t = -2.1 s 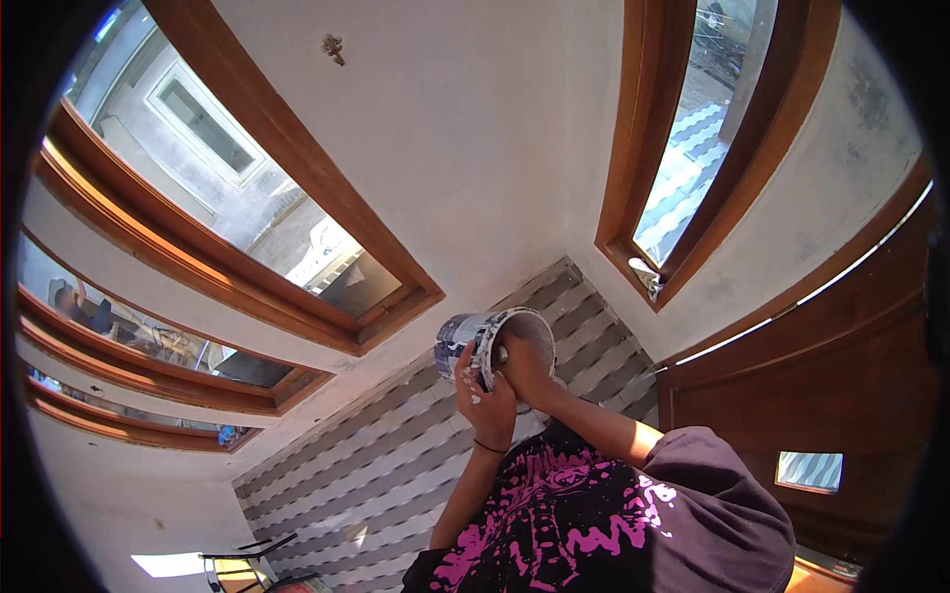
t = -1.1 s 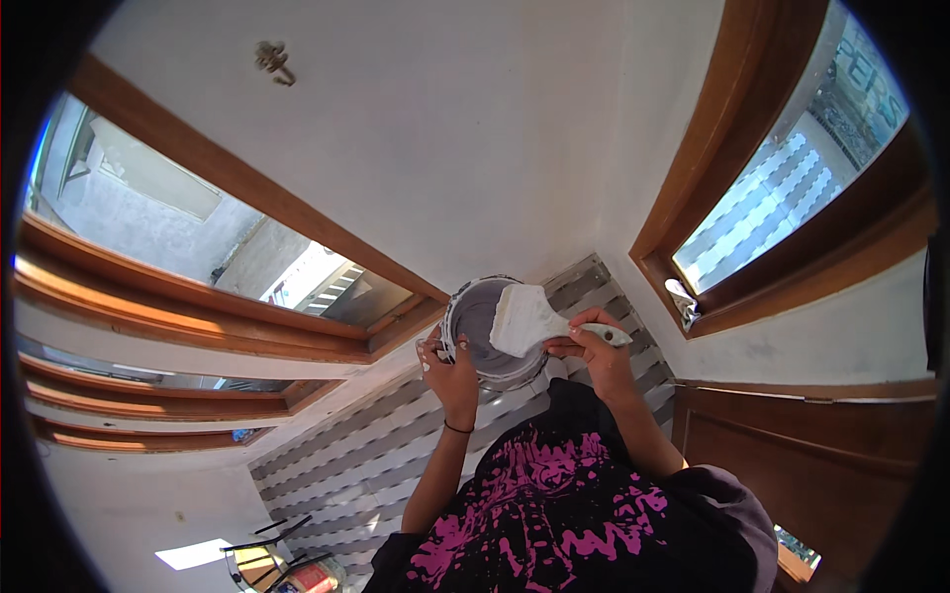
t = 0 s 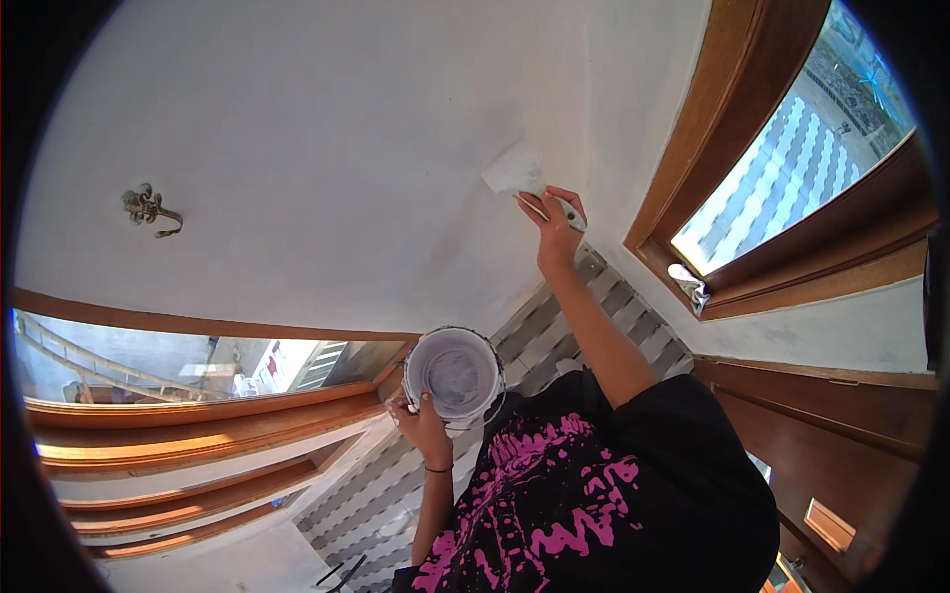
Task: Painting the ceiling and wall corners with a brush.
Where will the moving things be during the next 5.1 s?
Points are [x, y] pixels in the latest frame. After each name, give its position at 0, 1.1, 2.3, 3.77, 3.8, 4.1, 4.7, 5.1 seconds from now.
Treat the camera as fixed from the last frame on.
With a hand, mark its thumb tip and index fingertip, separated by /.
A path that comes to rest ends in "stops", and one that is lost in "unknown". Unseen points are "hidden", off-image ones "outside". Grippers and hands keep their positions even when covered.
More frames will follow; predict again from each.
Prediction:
small paint bucket: [453, 377] [457, 383] [455, 389] [469, 361] [471, 360] [476, 350] [481, 343] [473, 340]
wide white paintbrush: [528, 184] [529, 189] [527, 199] [492, 344] [492, 343] [490, 344] [497, 335] [515, 323]
left hand: [426, 390]/[413, 392] [430, 401]/[417, 404] [431, 411]/[416, 411] [463, 379]/[440, 363] [466, 378]/[441, 361] [474, 375]/[450, 356] [470, 368]/[446, 348] [450, 365]/[431, 362]
right hand: [546, 195]/[550, 191] [546, 205]/[548, 202] [543, 212]/[544, 207] [489, 343]/[491, 340] [486, 343]/[490, 338] [482, 345]/[487, 337] [498, 336]/[501, 329] [541, 320]/[539, 317]

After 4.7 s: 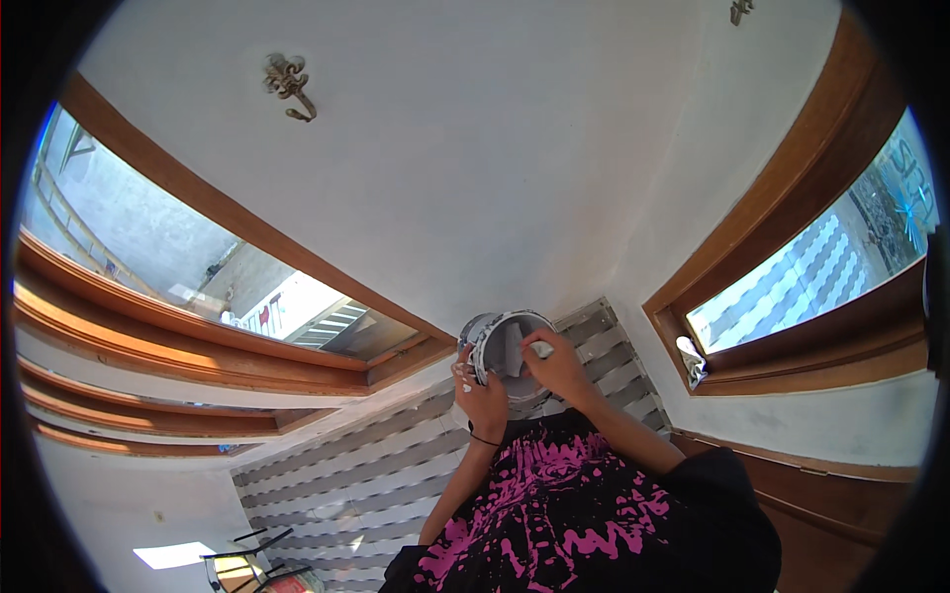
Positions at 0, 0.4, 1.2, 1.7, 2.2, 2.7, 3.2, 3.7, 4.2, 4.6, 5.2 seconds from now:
small paint bucket: [506, 353] [497, 349] [470, 363] [458, 361] [452, 362] [458, 365] [467, 385] [464, 398] [425, 399] [413, 400] [393, 413]
wide white paintbrush: [522, 350] [549, 342] [565, 234] [560, 247] [578, 201] [582, 248] [586, 126] [567, 278] [557, 212] [570, 71] [531, 278]
left hand: [488, 374]/[471, 348] [468, 366]/[450, 358] [439, 380]/[422, 374] [429, 378]/[412, 369] [423, 378]/[405, 370] [430, 381]/[412, 373] [440, 402]/[422, 396] [438, 417]/[418, 411] [399, 416]/[381, 411] [387, 412]/[370, 403] [368, 422]/[353, 413]
right hand: [524, 351]/[527, 346] [574, 345]/[571, 342] [582, 251]/[580, 238] [575, 254]/[573, 247] [598, 223]/[596, 206] [589, 251]/[587, 251] [616, 151]/[610, 137] [570, 281]/[573, 275] [570, 207]/[569, 205] [619, 94]/[609, 85] [536, 278]/[538, 275]

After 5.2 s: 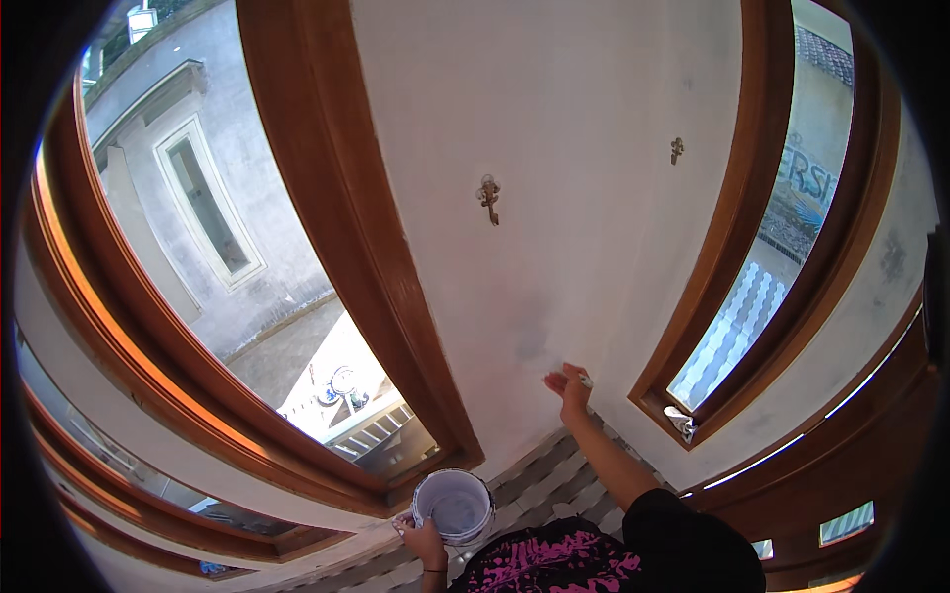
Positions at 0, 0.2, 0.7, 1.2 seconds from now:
wide white paintbrush: [561, 369] [558, 364] [556, 267] [541, 389]
right hand: [566, 367]/[565, 366] [562, 359]/[562, 359] [580, 279]/[574, 273] [547, 386]/[546, 382]

